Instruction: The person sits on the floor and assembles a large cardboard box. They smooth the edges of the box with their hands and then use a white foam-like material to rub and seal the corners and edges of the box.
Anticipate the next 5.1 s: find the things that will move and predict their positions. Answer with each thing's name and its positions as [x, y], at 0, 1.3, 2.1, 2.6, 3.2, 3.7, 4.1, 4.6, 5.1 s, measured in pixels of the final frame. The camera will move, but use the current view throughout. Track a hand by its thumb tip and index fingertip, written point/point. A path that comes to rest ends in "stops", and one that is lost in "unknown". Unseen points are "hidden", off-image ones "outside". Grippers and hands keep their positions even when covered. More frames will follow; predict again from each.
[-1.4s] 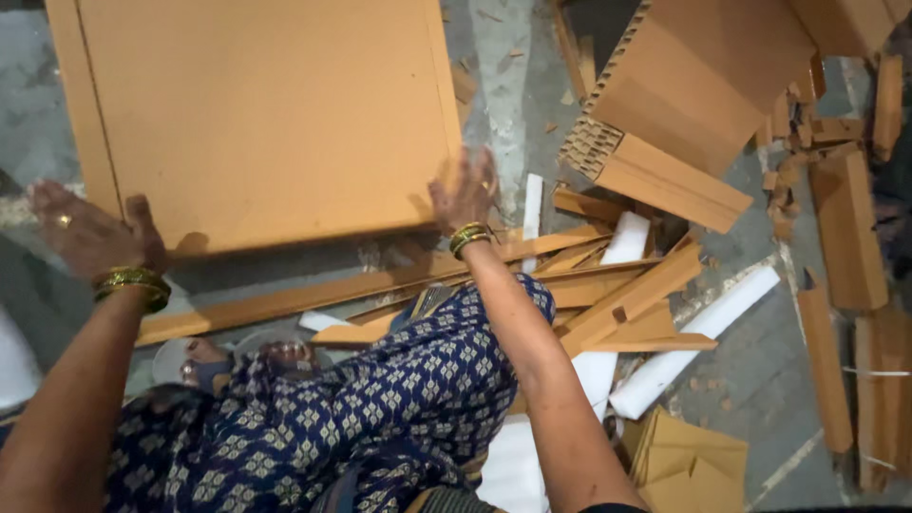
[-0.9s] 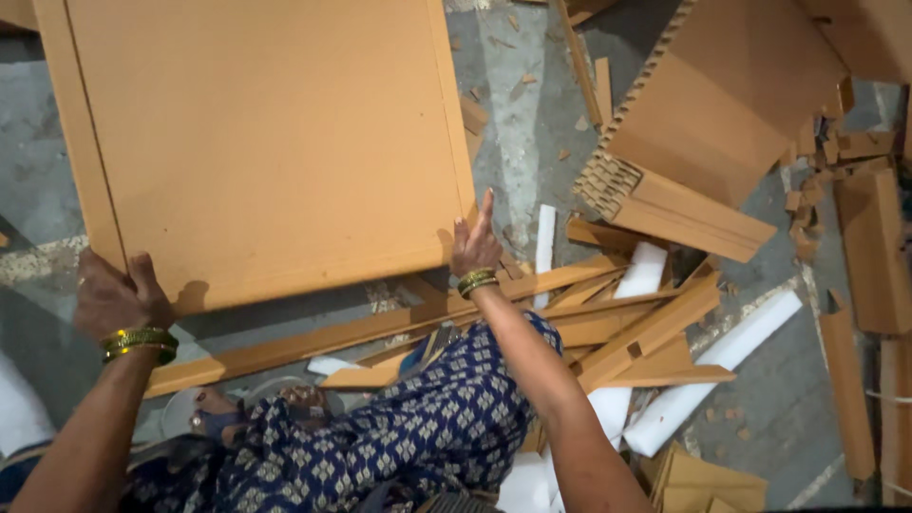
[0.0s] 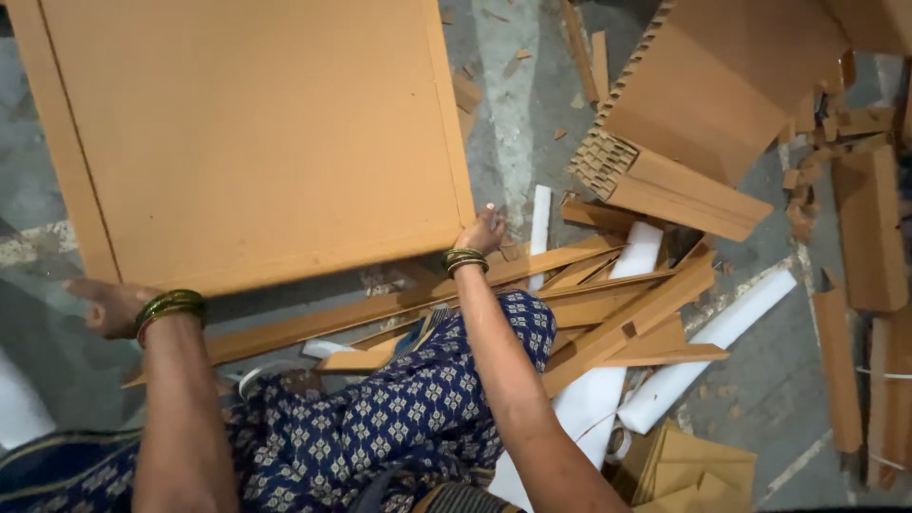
large flat cardboard box: [254, 131] [279, 157] [261, 198] [234, 197] [219, 185] [284, 137] [252, 198] [289, 179] [290, 172]
left hand: [70, 280]/[92, 287] [382, 260]/[388, 238] [397, 279]/[400, 254] [423, 245]/[419, 213] [404, 250]/[404, 217] [338, 292]/[334, 266] [303, 285]/[297, 254] [284, 305]/[279, 281] [230, 293]/[232, 262]
right hand: [491, 205]/[493, 209] [438, 262]/[426, 232] [442, 281]/[433, 246] [434, 256]/[440, 203] [416, 252]/[419, 207] [372, 293]/[357, 272] [343, 290]/[324, 266] [310, 305]/[291, 289] [299, 304]/[260, 272]

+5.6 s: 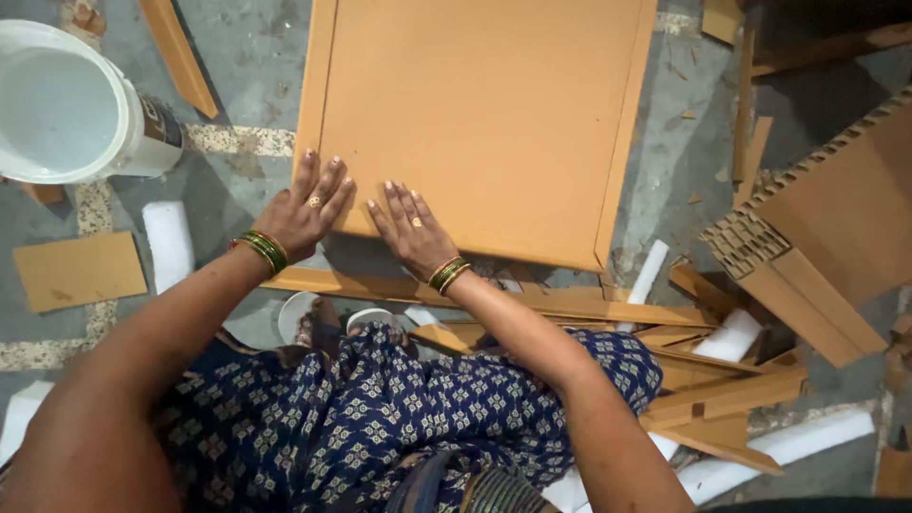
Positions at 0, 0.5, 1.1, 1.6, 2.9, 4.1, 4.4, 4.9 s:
large flat cardboard box: [473, 117] [437, 117] [447, 143] [443, 123] [441, 138] [439, 114] [471, 93] [453, 139]
left hand: [312, 211]/[345, 177] [324, 214]/[367, 170] [354, 231]/[393, 199] [458, 234]/[487, 204] [506, 266]/[504, 193] [205, 165]/[220, 173] [220, 201]/[237, 194] [269, 185]/[236, 181]
right hand: [393, 233]/[376, 201] [455, 242]/[448, 188] [474, 249]/[461, 222] [510, 274]/[504, 216] [540, 229]/[578, 199] [460, 250]/[462, 195] [459, 286]/[463, 235] [530, 217]/[572, 194]

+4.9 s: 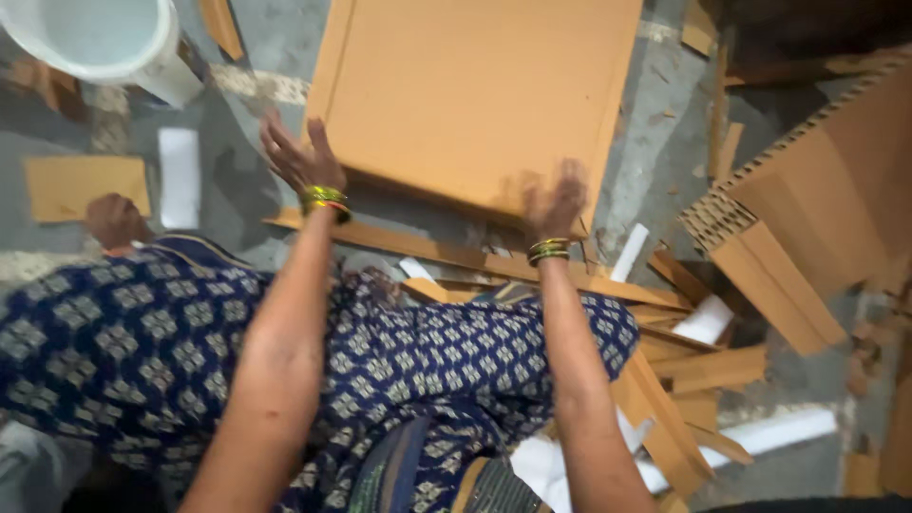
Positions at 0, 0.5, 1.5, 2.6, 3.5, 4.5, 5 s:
large flat cardboard box: [470, 97] [444, 105] [450, 109] [455, 118] [455, 116] [453, 109] [460, 117]
left hand: [308, 118]/[276, 117] [321, 101]/[305, 144] [330, 112]/[312, 112] [445, 189]/[467, 161] [511, 222]/[526, 192] [559, 229]/[572, 207] [532, 205]/[544, 178]
right hand: [532, 183]/[570, 161] [581, 177]/[556, 176] [586, 190]/[577, 196] [498, 201]/[495, 169] [544, 248]/[543, 197] [573, 253]/[581, 207] [558, 236]/[584, 182]

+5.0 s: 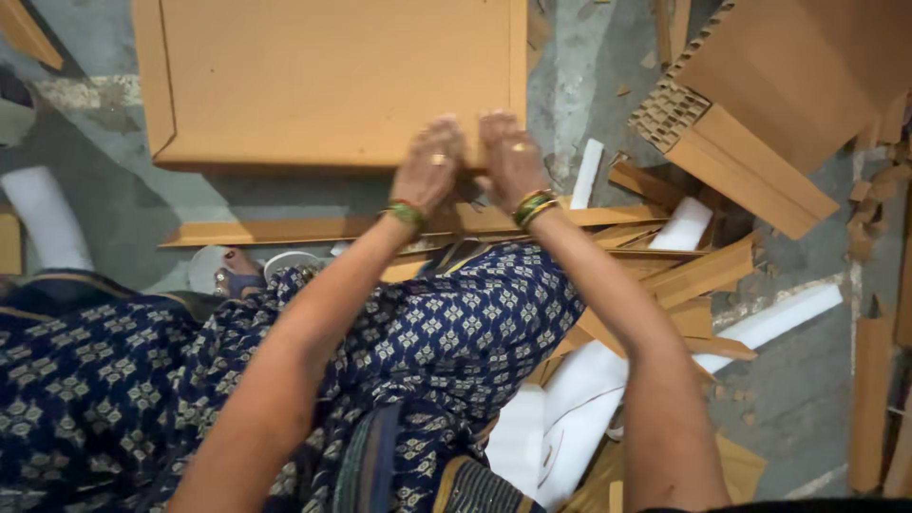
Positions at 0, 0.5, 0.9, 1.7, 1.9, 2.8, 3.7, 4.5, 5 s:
large flat cardboard box: [335, 78] [347, 83] [346, 60] [351, 50] [363, 69] [355, 68] [350, 69] [330, 57] [340, 30]
left hand: [446, 156]/[451, 124] [412, 192]/[416, 170] [395, 176]/[403, 149] [334, 176]/[338, 152] [320, 188]/[323, 151] [255, 185]/[249, 140] [149, 121]/[175, 146] [183, 103]/[151, 129] [151, 121]/[164, 140]
right hand: [481, 183]/[489, 118] [428, 182]/[418, 152] [419, 167]/[416, 129] [353, 181]/[342, 148] [347, 206]/[342, 153] [304, 182]/[279, 152] [246, 205]/[225, 118] [502, 129]/[547, 127] [476, 148]/[516, 116]

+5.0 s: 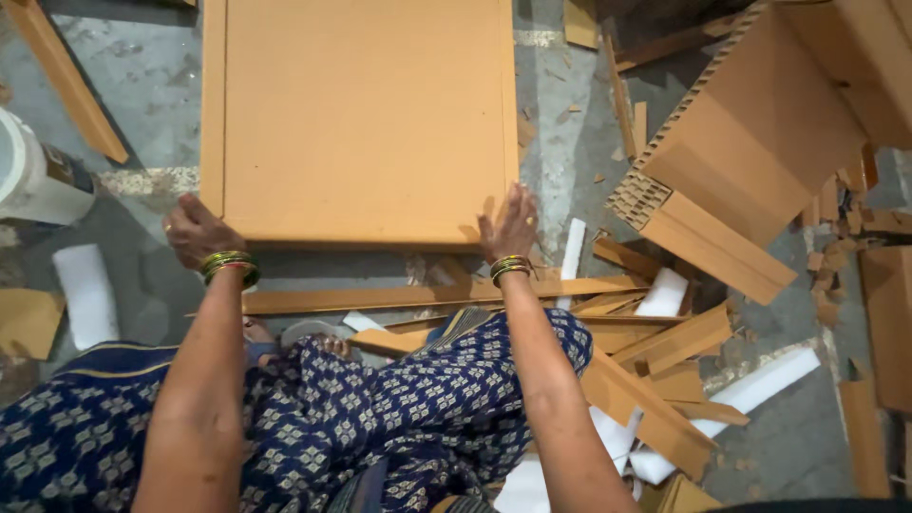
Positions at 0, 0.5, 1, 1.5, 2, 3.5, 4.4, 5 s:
large flat cardboard box: [359, 114] [363, 75] [361, 82] [367, 68] [360, 88] [364, 87] [352, 63] [357, 90]
left hand: [183, 193]/[190, 209] [199, 176]/[206, 205] [176, 185]/[204, 218] [181, 186]/[206, 221] [129, 204]/[189, 211] [145, 231]/[193, 242] [206, 167]/[136, 162] [207, 172]/[156, 169]
right hand: [480, 213]/[516, 184] [492, 197]/[520, 169] [525, 207]/[538, 229] [527, 203]/[518, 209] [536, 210]/[540, 216] [544, 215]/[540, 208] [461, 201]/[491, 159] [220, 179]/[241, 121]

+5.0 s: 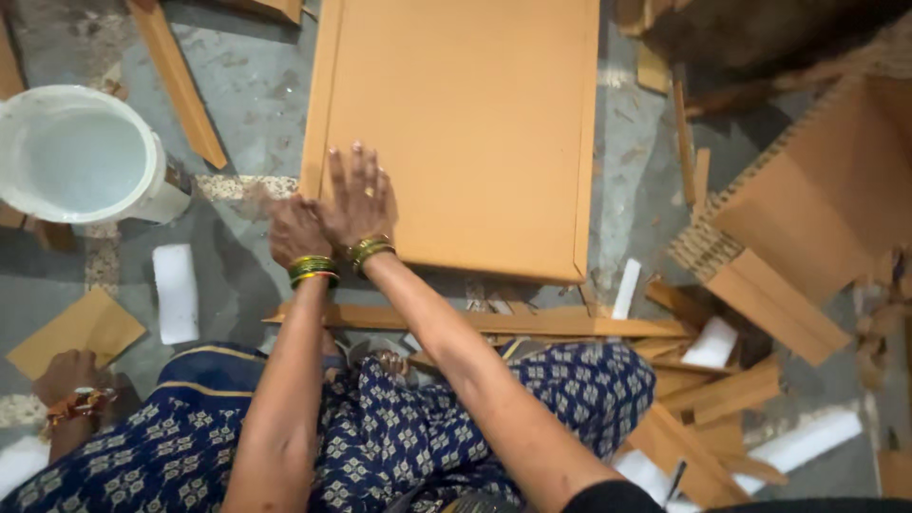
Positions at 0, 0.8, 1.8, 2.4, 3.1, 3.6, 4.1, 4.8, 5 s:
large flat cardboard box: [450, 128] [444, 146] [450, 153] [459, 160] [453, 165] [453, 157] [444, 150] [445, 159] [438, 160]
left hand: [298, 192]/[251, 185] [290, 192]/[244, 185] [471, 211]/[440, 165] [519, 232]/[499, 179] [545, 292]/[531, 225] [374, 238]/[360, 183] [552, 278]/[562, 241] [362, 264]/[384, 227] [460, 274]/[486, 243]
right hand: [310, 201]/[338, 149] [486, 211]/[524, 181] [612, 232]/[624, 219] [608, 229]/[628, 225] [605, 227]/[623, 223] [598, 223]/[616, 218] stops

